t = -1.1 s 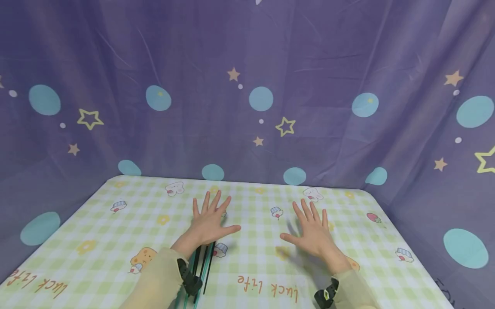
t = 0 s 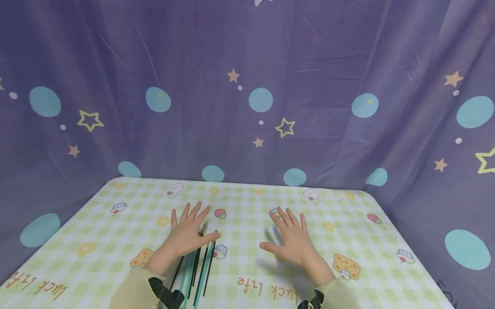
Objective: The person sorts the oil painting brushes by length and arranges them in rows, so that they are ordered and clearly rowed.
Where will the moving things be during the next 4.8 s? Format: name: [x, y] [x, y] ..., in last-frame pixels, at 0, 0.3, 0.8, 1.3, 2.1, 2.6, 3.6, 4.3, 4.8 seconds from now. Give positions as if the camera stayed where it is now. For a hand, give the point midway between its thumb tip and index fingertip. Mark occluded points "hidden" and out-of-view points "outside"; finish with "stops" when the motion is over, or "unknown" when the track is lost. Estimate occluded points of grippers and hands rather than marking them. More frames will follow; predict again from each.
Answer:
short thin black paintbrush: [210, 266] [210, 266] [210, 266] [210, 266] [210, 266] [209, 266] [218, 257] [223, 248] [238, 239]
left hand: [209, 220] [199, 226] [188, 235] [183, 243] stops
right hand: [260, 226] [249, 230] [230, 237] [217, 246] [207, 251] [208, 252] [210, 248] [216, 240] [232, 230]

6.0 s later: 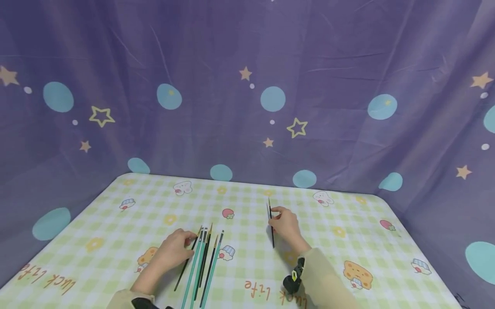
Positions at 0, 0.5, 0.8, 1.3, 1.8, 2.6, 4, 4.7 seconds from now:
short thin black paintbrush: [271, 223] [274, 217] stops
right hand: [266, 215] [268, 210] [269, 209] [268, 208] [267, 210] [259, 212] [213, 248] [209, 249]

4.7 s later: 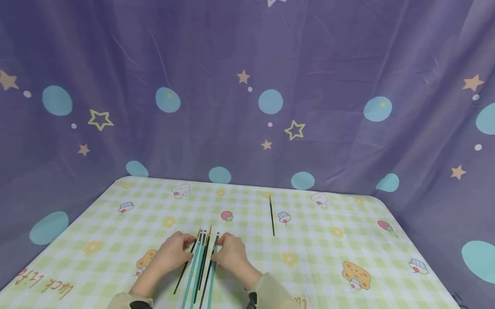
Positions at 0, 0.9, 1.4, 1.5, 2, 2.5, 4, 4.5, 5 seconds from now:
long teal paintbrush: [213, 273] [217, 274] [220, 272] [222, 271] [239, 270] [258, 271] [277, 275] stops
right hand: [208, 251] [210, 252] [212, 250] [215, 249] [233, 248] [251, 249] [270, 258] stops

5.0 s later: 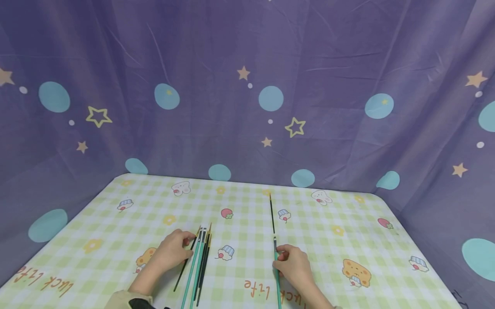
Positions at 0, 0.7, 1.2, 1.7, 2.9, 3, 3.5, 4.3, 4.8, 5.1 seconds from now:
thin black paintbrush: [203, 270] [203, 270] [203, 270] [203, 270] [204, 270] [204, 271] [207, 273] [214, 267] [217, 266] [223, 258]
right hand: [270, 257] [269, 256] [270, 252] [246, 251] [202, 256] [201, 258] [203, 260] [208, 262] [209, 261] [216, 250]

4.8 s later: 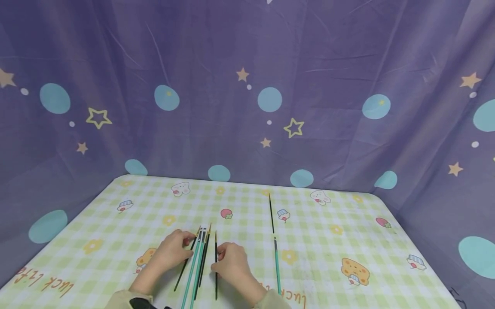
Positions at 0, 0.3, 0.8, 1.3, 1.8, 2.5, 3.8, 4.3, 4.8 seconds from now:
thin black paintbrush: [217, 265] [223, 258] [242, 239] [255, 228] [264, 220] [275, 213] stops
right hand: [209, 260] [216, 250] [236, 233] [249, 222] [258, 215] [269, 208] [272, 211] stops

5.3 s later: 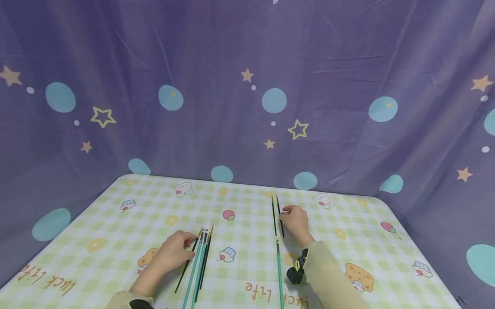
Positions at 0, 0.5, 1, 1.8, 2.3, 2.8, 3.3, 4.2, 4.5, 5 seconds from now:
thin black paintbrush: [207, 257] [207, 257] [207, 257] [207, 257] [207, 257] [208, 259] [211, 261] [215, 258] [223, 251] [242, 238]
right hand: [276, 213] [262, 214] [236, 223] [207, 241] [203, 243] [204, 247] [205, 251] [207, 247] [214, 240] [236, 227]

